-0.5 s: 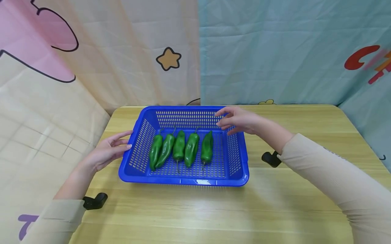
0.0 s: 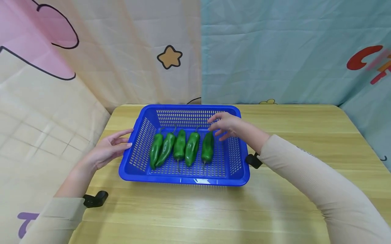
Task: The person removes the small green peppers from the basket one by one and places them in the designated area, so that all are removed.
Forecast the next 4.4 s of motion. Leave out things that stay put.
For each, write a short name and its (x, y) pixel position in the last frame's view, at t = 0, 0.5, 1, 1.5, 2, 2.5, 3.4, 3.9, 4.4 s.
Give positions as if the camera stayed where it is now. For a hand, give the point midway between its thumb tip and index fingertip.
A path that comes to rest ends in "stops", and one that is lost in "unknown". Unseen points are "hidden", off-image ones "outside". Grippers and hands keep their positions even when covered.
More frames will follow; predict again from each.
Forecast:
green pepper: (207, 148) (207, 148) (208, 150) (204, 152) (205, 153) (200, 149) (195, 145) (196, 141) (203, 136)
right hand: (207, 126) (203, 125) (203, 139) (199, 143) (199, 145) (195, 141) (190, 135) (191, 131) (198, 126)

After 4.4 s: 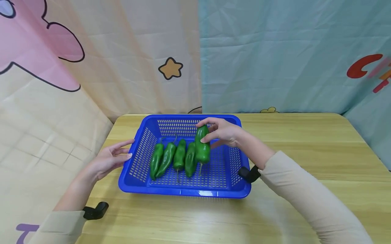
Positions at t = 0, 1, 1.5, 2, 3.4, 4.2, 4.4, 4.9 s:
green pepper: (202, 144) (225, 131) (237, 127) (248, 122) (258, 131) (257, 141) stops
right hand: (197, 134) (222, 121) (235, 116) (246, 112) (256, 123) (256, 132) stops

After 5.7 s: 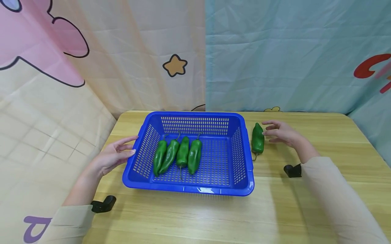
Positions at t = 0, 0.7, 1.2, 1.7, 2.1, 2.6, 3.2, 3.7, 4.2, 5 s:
right hand: (262, 128) (264, 122) (256, 118) (242, 111) (227, 111) (209, 112) (198, 128) (195, 140) (192, 147) (188, 150)

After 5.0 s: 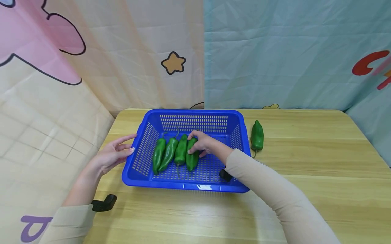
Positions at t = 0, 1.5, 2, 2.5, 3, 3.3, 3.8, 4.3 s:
green pepper: (192, 154) (195, 150) (195, 148) (192, 147) (190, 150) (193, 151) (201, 151) (209, 148)
right hand: (187, 148) (189, 143) (189, 140) (186, 138) (185, 140) (187, 142) (195, 140) (203, 136)

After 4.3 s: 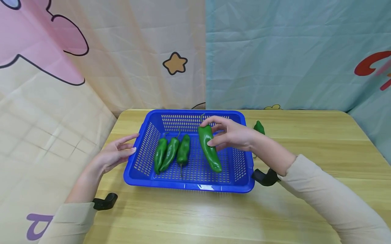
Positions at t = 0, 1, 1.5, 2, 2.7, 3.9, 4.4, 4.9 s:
green pepper: (210, 148) (237, 141) (248, 140) (262, 139) (275, 140) (274, 142) (271, 140) (271, 139)
right hand: (204, 136) (233, 129) (245, 128) (259, 127) (272, 128) (273, 133) (270, 131) (269, 130)

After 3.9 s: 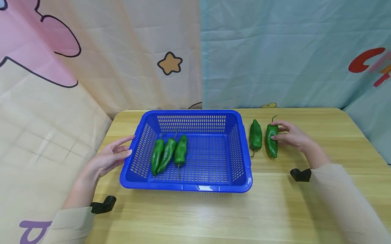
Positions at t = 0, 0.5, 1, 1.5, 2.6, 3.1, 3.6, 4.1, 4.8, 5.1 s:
right hand: (270, 132) (266, 129) (266, 128) (266, 126) (262, 120) (252, 123) (242, 125) (229, 125) (212, 123) (205, 123)

